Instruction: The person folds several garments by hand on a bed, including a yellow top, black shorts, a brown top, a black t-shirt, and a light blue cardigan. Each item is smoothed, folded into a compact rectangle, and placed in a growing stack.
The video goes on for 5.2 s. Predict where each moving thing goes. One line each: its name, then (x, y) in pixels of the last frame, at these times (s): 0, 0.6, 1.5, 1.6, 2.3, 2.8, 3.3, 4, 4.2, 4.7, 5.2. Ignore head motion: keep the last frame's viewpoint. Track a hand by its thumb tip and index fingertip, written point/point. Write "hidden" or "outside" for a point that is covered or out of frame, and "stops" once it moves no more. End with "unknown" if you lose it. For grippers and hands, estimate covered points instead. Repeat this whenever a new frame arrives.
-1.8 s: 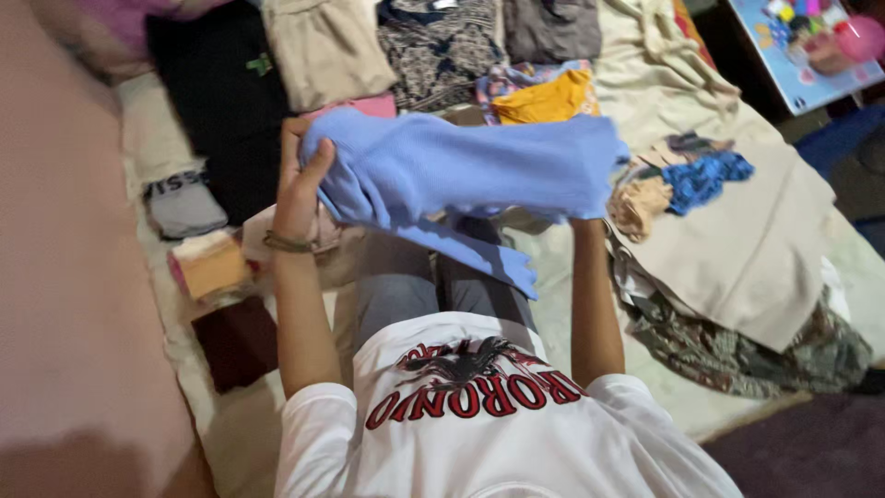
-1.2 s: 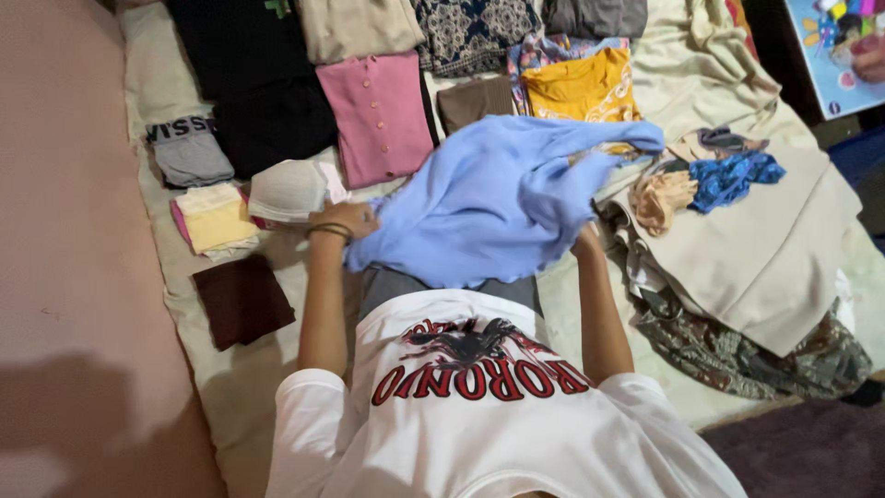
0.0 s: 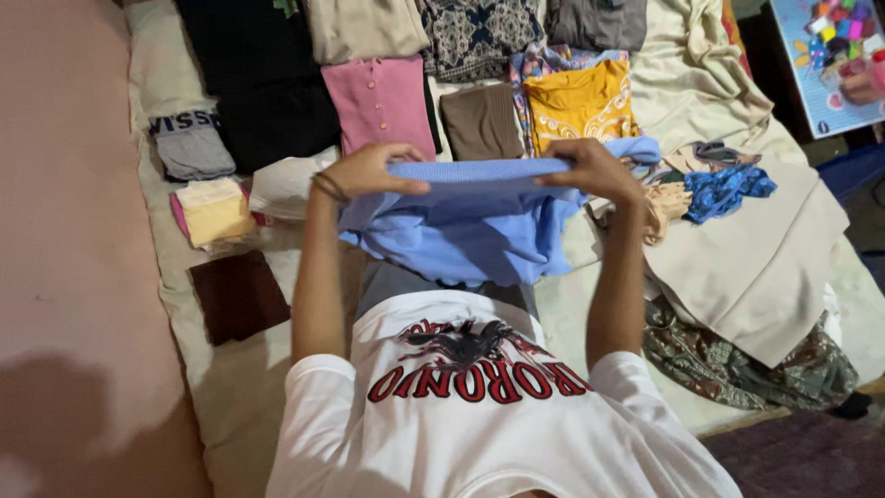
light blue cardigan: (470, 214) (540, 54) (464, 178) (463, 179) (466, 170) (473, 175) stops
right hand: (542, 186)/(540, 169) (710, 41)/outside (506, 219)/(518, 213) (513, 216)/(519, 214) (497, 185)/(492, 188) (494, 202)/(493, 207) (479, 212)/(482, 210) (488, 211)/(479, 218) (478, 220)/(479, 219) (472, 214)/(470, 215) (495, 201)/(495, 203)

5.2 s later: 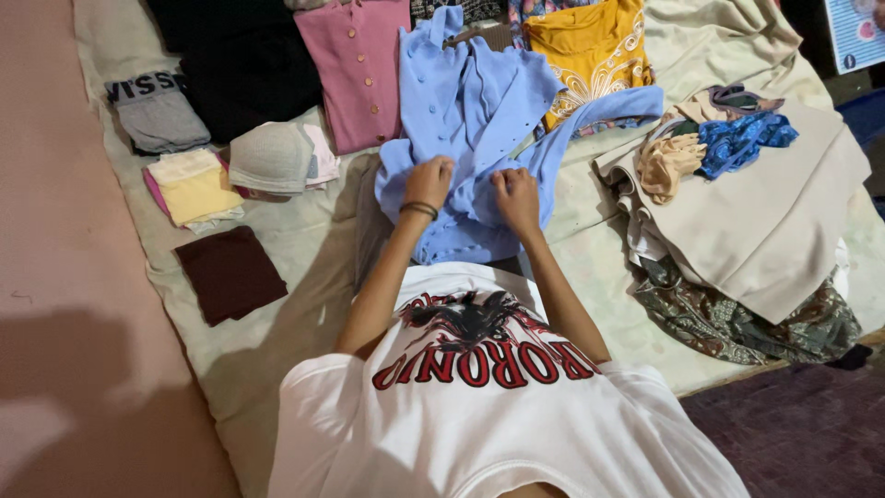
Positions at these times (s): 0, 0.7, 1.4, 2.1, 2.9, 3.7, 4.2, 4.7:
left hand: (451, 166)/(450, 166) (459, 164)/(448, 167) (455, 145)/(450, 142) (461, 154)/(460, 148) (460, 153)/(454, 145) (445, 139)/(448, 139) (442, 125)/(441, 125) (470, 118)/(469, 110)
right hand: (494, 173)/(494, 175) (481, 156)/(485, 157) (472, 154)/(470, 151) (470, 156)/(468, 154) (472, 150)/(475, 143) (470, 150)/(464, 140) (485, 127)/(481, 128) (492, 128)/(501, 108)

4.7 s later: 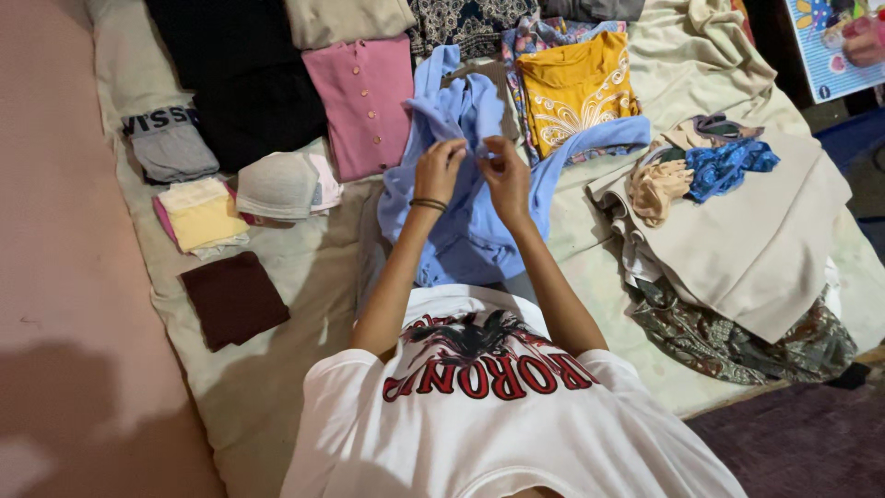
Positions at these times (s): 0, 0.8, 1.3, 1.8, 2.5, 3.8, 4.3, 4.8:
light blue cardigan: (467, 177) (473, 180) (474, 181) (474, 182) (476, 178) (462, 184) (467, 189) (485, 144)
left hand: (461, 151)/(461, 144) (473, 162)/(473, 158) (472, 163)/(474, 160) (473, 166)/(468, 155) (474, 161)/(482, 164) (455, 217)/(451, 214) (480, 295)/(477, 265) (450, 221)/(437, 211)
right hand: (482, 160)/(490, 142) (483, 168)/(494, 157) (479, 172)/(492, 154) (486, 162)/(495, 159) (485, 173)/(485, 165) (471, 182)/(464, 175) (423, 249)/(403, 241) (530, 75)/(533, 59)

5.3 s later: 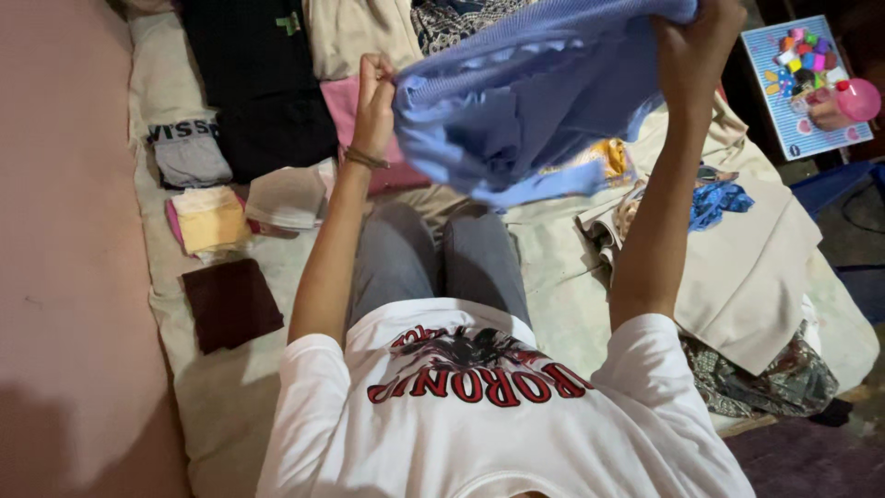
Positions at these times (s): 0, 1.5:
light blue cardigan: (526, 104) (459, 153)
left hand: (393, 77)/(392, 70) (348, 54)/(329, 32)
right hand: (659, 15)/outside (610, 24)/(616, 8)

